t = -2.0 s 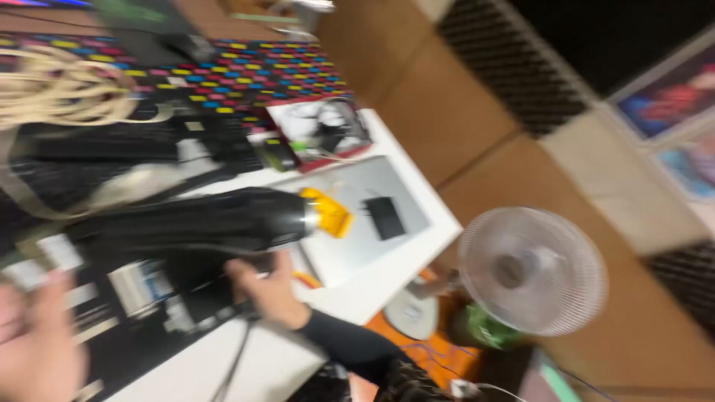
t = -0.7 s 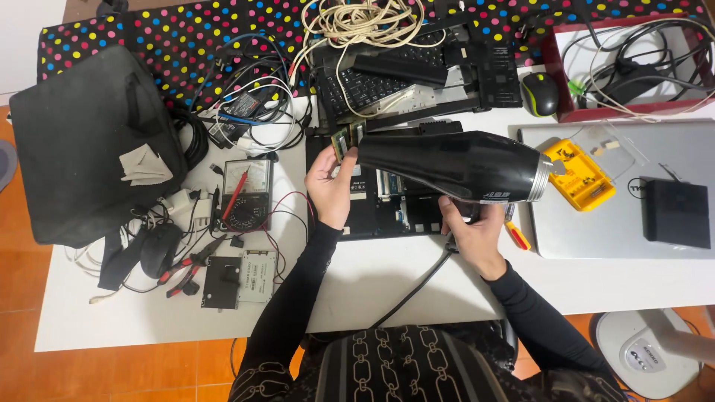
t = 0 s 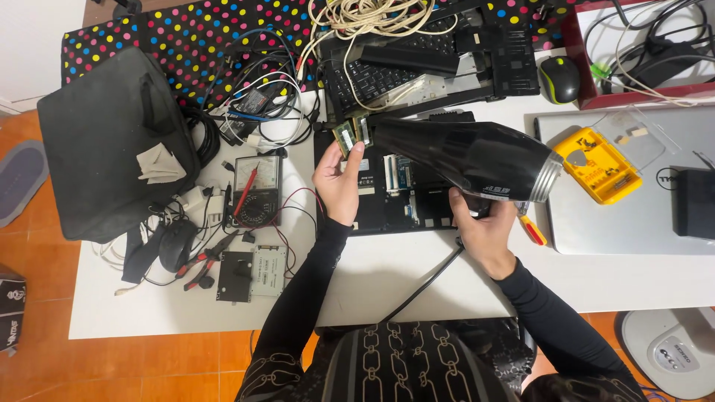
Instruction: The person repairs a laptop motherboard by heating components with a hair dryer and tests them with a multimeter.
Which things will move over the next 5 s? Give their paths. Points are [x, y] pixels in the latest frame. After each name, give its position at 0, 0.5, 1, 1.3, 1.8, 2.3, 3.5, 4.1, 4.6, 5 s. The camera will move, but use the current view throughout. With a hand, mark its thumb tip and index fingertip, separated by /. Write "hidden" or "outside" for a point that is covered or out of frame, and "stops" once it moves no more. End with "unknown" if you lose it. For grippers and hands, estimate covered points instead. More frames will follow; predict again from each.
black hair dryer: [469, 156] [466, 159] [465, 160] [462, 160] [465, 161] [467, 155] [452, 173] [463, 173] [465, 173] [483, 161]
green laptop RAM stick: [362, 130] [362, 130] [363, 128] [364, 127] [363, 129] [360, 130] [349, 128] [371, 128] [370, 128] [367, 155]
left hand: [360, 148]/[351, 131] [362, 150]/[352, 134] [362, 151]/[354, 135] [363, 152]/[355, 136] [362, 150]/[353, 136] [359, 149]/[351, 133] [353, 146]/[344, 135] [368, 152]/[360, 139] [368, 153]/[359, 138] [362, 162]/[359, 145]
right hand: [453, 192]/[461, 187] [450, 193]/[452, 201] [449, 194]/[450, 198] [446, 196]/[448, 199] [449, 196]/[451, 192] [451, 192]/[454, 192] [442, 206]/[448, 192] [450, 204]/[455, 193] [449, 204]/[455, 194] [461, 193]/[467, 189]

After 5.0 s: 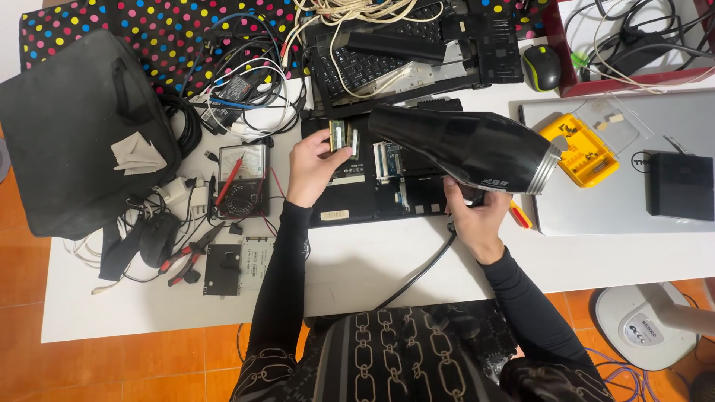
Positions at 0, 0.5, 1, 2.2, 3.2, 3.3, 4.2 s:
black hair dryer: [469, 147] [466, 148] [462, 153] [455, 155] stops
green laptop RAM stick: [337, 135] [325, 120] [328, 109] [350, 114] [351, 116] [346, 116] [341, 123]
left hand: [347, 149]/[343, 131] [331, 126]/[328, 111] [323, 123]/[326, 103] [356, 134]/[344, 98] [356, 135]/[345, 104] stops

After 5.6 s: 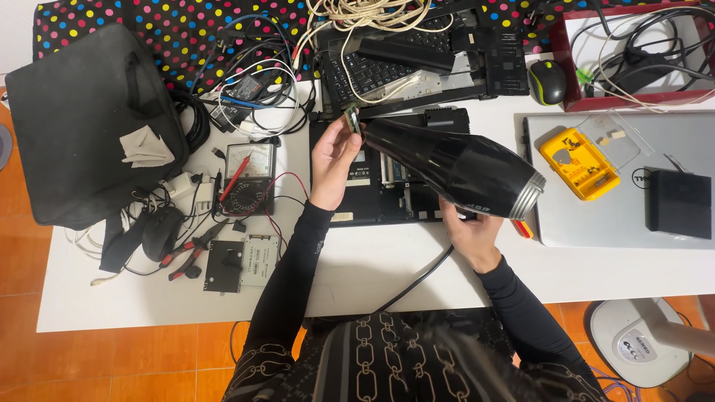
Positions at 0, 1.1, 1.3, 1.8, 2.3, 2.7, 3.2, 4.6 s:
black hair dryer: [458, 168] [480, 153] [479, 150] [489, 156] [508, 158] [503, 161] [502, 177] [512, 156]
green laptop RAM stick: [353, 119] [322, 117] [319, 117] [324, 119] [331, 119] [346, 123] [393, 139] [428, 152]
left hand: [358, 137]/[355, 114] [327, 131]/[319, 109] [323, 130]/[320, 109] [325, 131]/[324, 112] [333, 132]/[329, 110] [344, 134]/[340, 111] [387, 142]/[389, 128] [353, 159]/[333, 149]
right hand: [442, 195]/[443, 190] [454, 184]/[462, 176] [453, 184]/[460, 178] [458, 187]/[465, 180] [474, 185]/[484, 180] [470, 190]/[475, 186] [471, 199]/[474, 192] [479, 189]/[481, 187]

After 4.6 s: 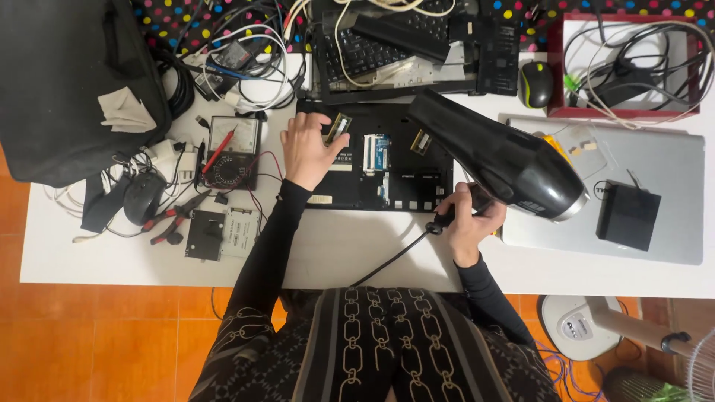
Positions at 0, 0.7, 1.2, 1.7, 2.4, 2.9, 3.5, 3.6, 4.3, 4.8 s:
black hair dryer: [500, 157] [433, 155] [440, 151] stops
green laptop RAM stick: [338, 128] [336, 112] [331, 114] [334, 114] [345, 117] [344, 108] [341, 109] [337, 109] [351, 114] [344, 113]
left hand: [345, 137]/[326, 125] [338, 118]/[334, 108] [329, 117]/[335, 103] [330, 122]/[339, 101] [338, 126]/[345, 105] [335, 123]/[343, 102] [338, 124]/[340, 102] [335, 124]/[335, 102] [350, 134]/[350, 109] [341, 128]/[338, 100]
right hand: [464, 185]/[467, 183] [420, 184]/[425, 180] [425, 180]/[429, 178] stops

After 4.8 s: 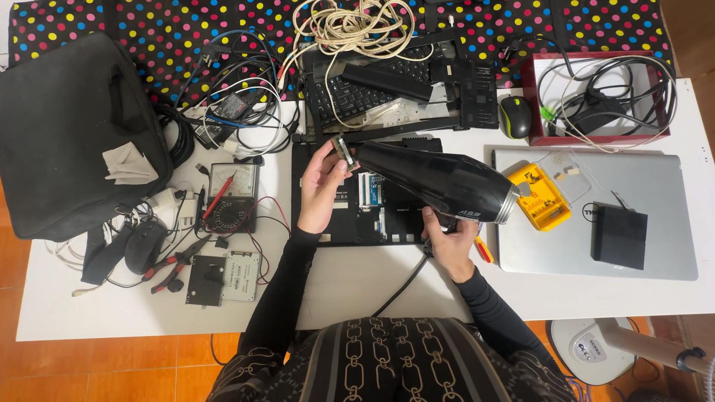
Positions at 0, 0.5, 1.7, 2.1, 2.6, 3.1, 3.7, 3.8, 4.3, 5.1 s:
black hair dryer: [440, 180] [439, 181] [438, 182] [434, 183] [432, 186] [429, 189] stops
green laptop RAM stick: [344, 152] [329, 148] [326, 152] [332, 154] [343, 158] [338, 160] [326, 159] stops
left hand: [342, 166]/[337, 140] [326, 157]/[330, 138] [329, 160]/[326, 139] [333, 161]/[333, 139] [346, 171]/[345, 148] [342, 171]/[339, 147] [331, 165]/[325, 146] stops
right hand: [426, 210]/[431, 208] [425, 209]/[428, 210] [425, 211]/[429, 207] [423, 212]/[428, 206] [421, 216]/[423, 211] [417, 217]/[420, 213] stops

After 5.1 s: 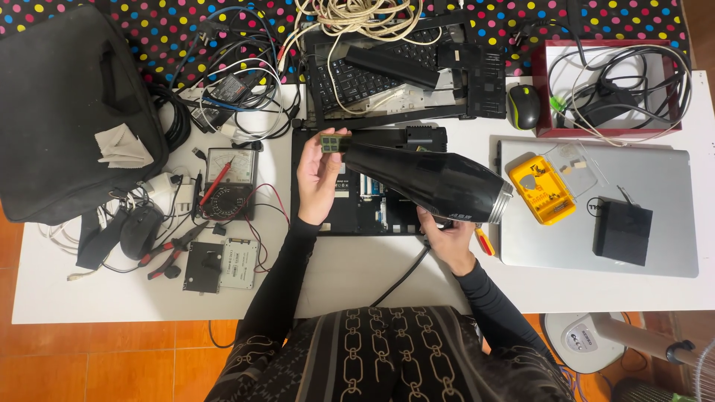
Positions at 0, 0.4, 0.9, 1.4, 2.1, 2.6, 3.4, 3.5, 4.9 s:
black hair dryer: [431, 181] [430, 182] [426, 184] [428, 184] [429, 182] [430, 182] [429, 181] [429, 181] [543, 142]
green laptop RAM stick: [334, 144] [328, 142] [329, 141] [338, 145] [339, 132] [341, 135] [342, 138] [343, 138] [397, 144]
left hand: [338, 152]/[334, 130] [333, 151]/[324, 128] [331, 150]/[328, 127] [341, 153]/[340, 141] [337, 152]/[336, 128] [330, 146]/[339, 129] [339, 155]/[345, 134] [340, 155]/[347, 135] [401, 156]/[392, 137]
right hand: [420, 209]/[424, 203] [419, 209]/[423, 203] [418, 211]/[424, 201] [419, 212]/[424, 204] [420, 210]/[424, 201] [421, 208]/[426, 200] [420, 208]/[425, 199] [420, 208]/[425, 199] [500, 176]/[505, 177]

